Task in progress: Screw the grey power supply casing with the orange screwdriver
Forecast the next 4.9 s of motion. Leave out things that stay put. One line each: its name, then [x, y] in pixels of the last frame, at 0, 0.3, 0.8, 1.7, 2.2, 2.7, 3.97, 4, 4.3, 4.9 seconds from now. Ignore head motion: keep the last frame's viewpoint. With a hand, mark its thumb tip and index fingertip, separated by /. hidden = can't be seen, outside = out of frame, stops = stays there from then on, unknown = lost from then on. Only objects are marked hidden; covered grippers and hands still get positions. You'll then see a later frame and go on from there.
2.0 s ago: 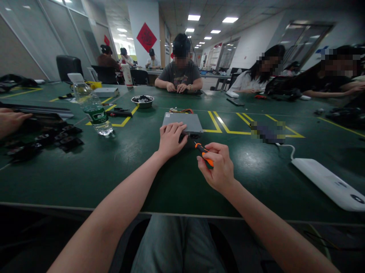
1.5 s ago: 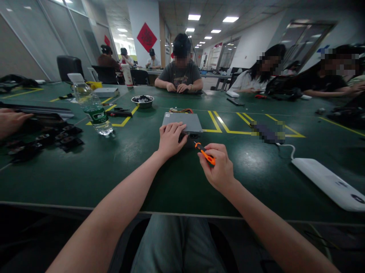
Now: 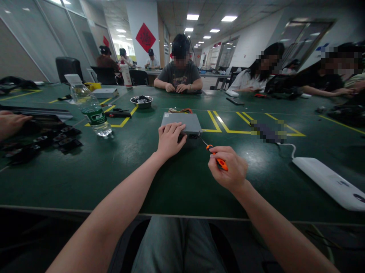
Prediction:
orange and black screwdriver: [213, 152] [210, 155] [212, 153] [211, 151] [216, 148] [211, 155] [212, 156] [212, 156] [209, 159] [197, 172]
right hand: [212, 158]/[212, 158] [206, 161]/[207, 163] [209, 157]/[211, 157] [210, 158]/[209, 153] [219, 151]/[220, 148] [212, 162]/[212, 157] [213, 166]/[215, 159] [213, 167]/[215, 159] [208, 165]/[214, 157] [199, 166]/[203, 168]

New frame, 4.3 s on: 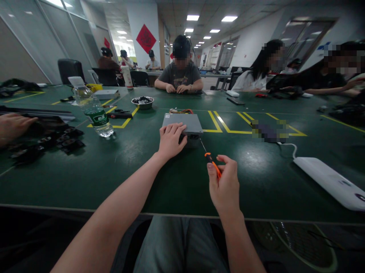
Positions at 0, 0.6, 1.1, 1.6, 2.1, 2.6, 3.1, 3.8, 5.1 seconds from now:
orange and black screwdriver: [210, 159] [198, 172] [213, 162] [213, 159] [212, 159] [211, 155] stops
right hand: [209, 165]/[215, 157] [200, 166]/[204, 169] [211, 166]/[214, 164] [213, 166]/[214, 158] [211, 165]/[213, 158] [211, 161]/[211, 155] [211, 162]/[213, 158] stops

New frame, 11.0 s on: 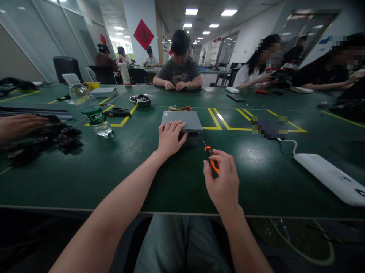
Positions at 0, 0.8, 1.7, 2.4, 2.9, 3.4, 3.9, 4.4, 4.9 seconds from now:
orange and black screwdriver: [210, 154] [209, 154] [208, 155] [201, 153] [203, 153] [201, 153] [192, 150] [193, 152] [194, 153]
right hand: [209, 163]/[209, 159] [209, 164]/[207, 160] [209, 166]/[205, 165] [203, 165]/[196, 164] [206, 164]/[200, 164] [204, 165]/[198, 164] [192, 164]/[188, 159] [193, 168]/[188, 168] [192, 167]/[187, 168]

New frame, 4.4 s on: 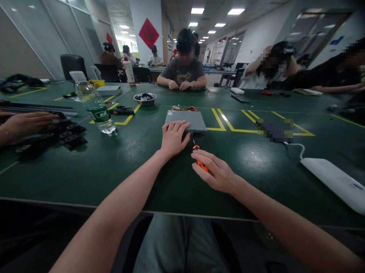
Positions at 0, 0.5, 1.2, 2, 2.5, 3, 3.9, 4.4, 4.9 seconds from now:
right hand: [197, 169]/[192, 169] [196, 168]/[190, 168] [198, 168]/[191, 167] [199, 167]/[193, 166] [197, 165]/[194, 165] [198, 166]/[194, 166] [204, 163]/[201, 161] stops

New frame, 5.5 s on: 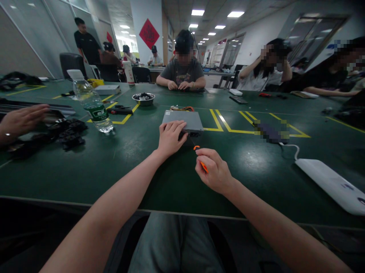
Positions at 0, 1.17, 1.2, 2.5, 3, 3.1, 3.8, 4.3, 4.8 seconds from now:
orange and black screwdriver: [199, 152] [213, 152] stops
right hand: [199, 163]/[194, 160] [213, 160]/[210, 160] [213, 160]/[211, 160] [213, 161]/[211, 159] [209, 162]/[207, 163] [210, 163]/[206, 164] [210, 163]/[207, 162] [213, 161]/[209, 160] [213, 162]/[210, 160]

